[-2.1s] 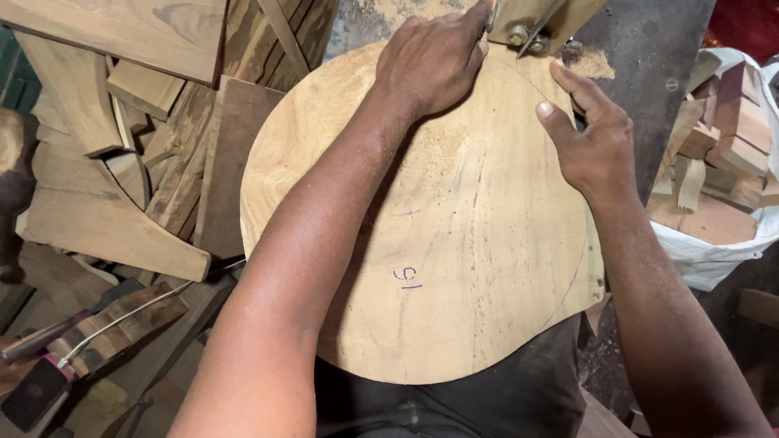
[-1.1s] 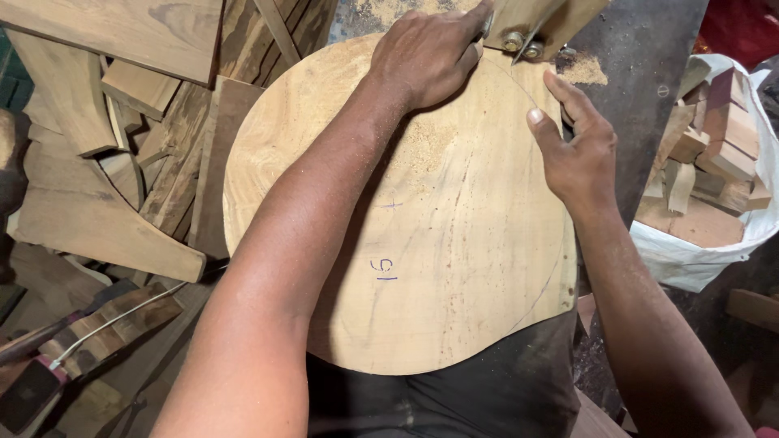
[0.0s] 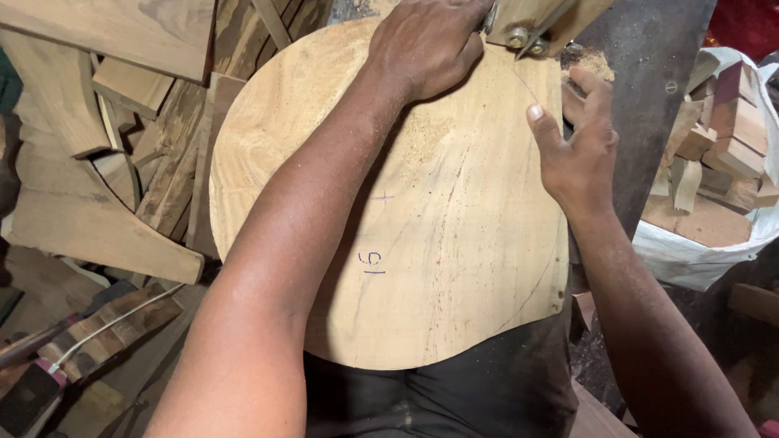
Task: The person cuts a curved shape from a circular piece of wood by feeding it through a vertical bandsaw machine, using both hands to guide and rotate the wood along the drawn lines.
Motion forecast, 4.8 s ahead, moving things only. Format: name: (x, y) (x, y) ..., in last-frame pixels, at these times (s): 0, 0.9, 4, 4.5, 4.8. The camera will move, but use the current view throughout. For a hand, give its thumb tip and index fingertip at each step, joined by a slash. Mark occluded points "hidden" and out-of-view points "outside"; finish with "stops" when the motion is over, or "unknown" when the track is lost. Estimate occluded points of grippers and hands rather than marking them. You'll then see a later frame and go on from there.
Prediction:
round wooden board marked 15: (391, 197) (384, 191) (374, 156) (375, 149) (375, 146)
right hand: (535, 107)/(573, 75) (533, 111)/(559, 80) (514, 110)/(563, 83) (455, 148)/(463, 135) (436, 160)/(434, 101)

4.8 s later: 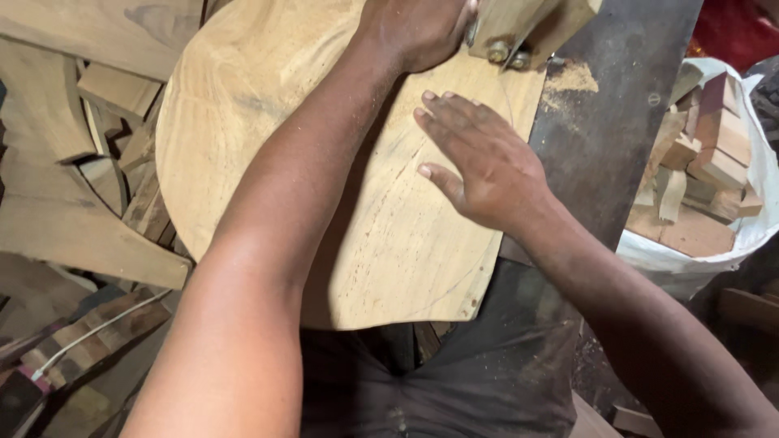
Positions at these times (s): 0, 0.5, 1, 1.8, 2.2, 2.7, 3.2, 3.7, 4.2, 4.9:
round wooden board marked 15: (363, 153) (340, 152) (337, 147) (351, 172) (340, 153) (330, 138) (327, 132) (326, 131) (332, 142) (341, 162)
left hand: (471, 12)/(457, 11) outside (210, 176)/(141, 162) (237, 230)/(225, 223) (217, 192)/(212, 197) (199, 163)/(197, 171) (192, 150)/(189, 158) (192, 148)/(192, 156) (198, 179)/(197, 183) (215, 208)/(211, 204)
right hand: (422, 169)/(420, 110) (422, 163)/(421, 107) (421, 160)/(422, 106) (433, 180)/(424, 123) (420, 172)/(420, 115) (410, 162)/(414, 105) (406, 159)/(413, 102) (403, 163)/(415, 103) (411, 173)/(418, 110) (424, 187)/(425, 124)

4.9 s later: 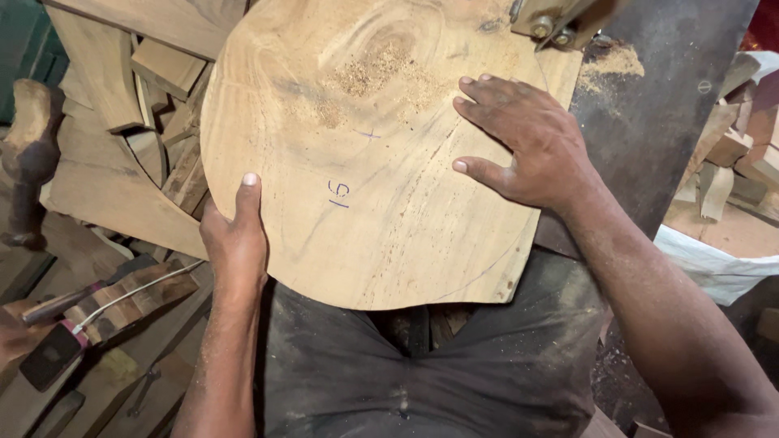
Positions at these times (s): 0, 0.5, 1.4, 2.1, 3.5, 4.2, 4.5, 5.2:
round wooden board marked 15: (372, 140) (369, 131) (360, 101) (357, 81) (363, 40) (360, 35) stops
left hand: (249, 178)/(245, 175) (243, 163)/(241, 159) (230, 107)/(228, 114) (225, 69)/(225, 73) (209, 78)/(230, 47) (217, 78)/(221, 30) stops
right hand: (453, 167)/(458, 105) (449, 161)/(457, 101) (440, 143)/(442, 86) (429, 144)/(436, 76) (414, 128)/(441, 49) (420, 106)/(439, 48) (411, 115)/(440, 52) (403, 120)/(441, 52)

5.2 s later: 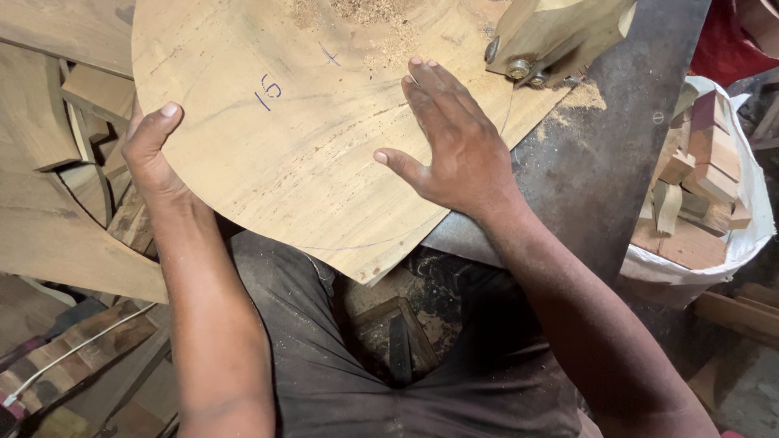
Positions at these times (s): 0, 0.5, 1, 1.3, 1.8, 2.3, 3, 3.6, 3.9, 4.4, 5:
right hand: (380, 154)/(413, 83) (376, 156)/(410, 86) (376, 160)/(409, 88) (377, 157)/(411, 87) (376, 158)/(411, 87) (378, 155)/(412, 78) (385, 151)/(417, 75) (382, 154)/(414, 78) (381, 153)/(414, 76) (396, 129)/(415, 73) (380, 147)/(419, 80)

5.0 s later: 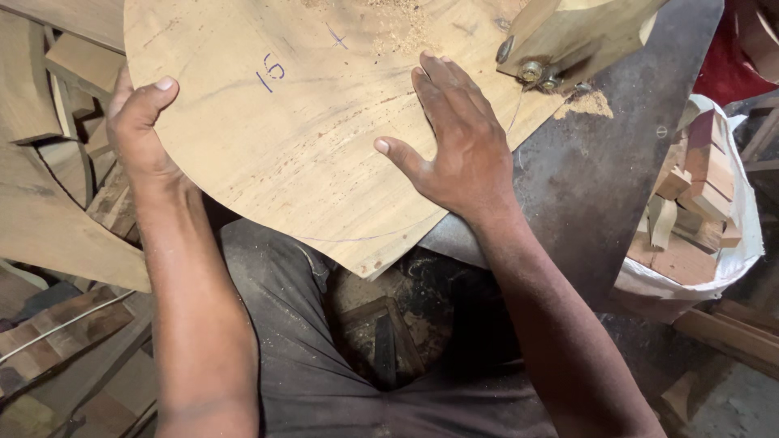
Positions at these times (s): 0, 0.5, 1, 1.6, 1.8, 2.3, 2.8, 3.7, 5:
left hand: (165, 85)/(161, 38) (164, 85)/(162, 35) (160, 91)/(159, 43) (155, 92)/(154, 42) (157, 91)/(154, 42) (158, 91)/(153, 41) (157, 91)/(155, 40) (156, 92)/(155, 42) (160, 97)/(157, 54)
right hand: (378, 144)/(421, 78) (379, 144)/(422, 76) (371, 148)/(415, 77) (365, 151)/(410, 78) (365, 150)/(410, 78) (367, 148)/(411, 78) (368, 147)/(411, 80) (370, 147)/(412, 80) (371, 151)/(406, 85)

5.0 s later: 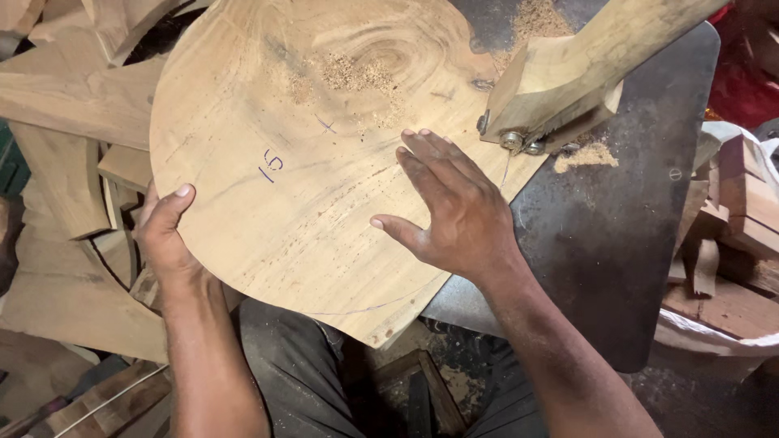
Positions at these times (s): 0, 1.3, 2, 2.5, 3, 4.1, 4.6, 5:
left hand: (185, 191)/(185, 152) (187, 194)/(186, 152) (192, 194)/(187, 152) (195, 196)/(194, 158) (190, 200)/(193, 162) (196, 206)/(196, 167) (197, 207)/(195, 166) (205, 200)/(205, 165)
right hand: (376, 221)/(404, 155) (379, 218)/(405, 154) (381, 216)/(405, 151) (389, 195)/(402, 144) (384, 200)/(402, 149) (381, 205)/(403, 144) (384, 203)/(406, 143) (395, 198)/(403, 150)

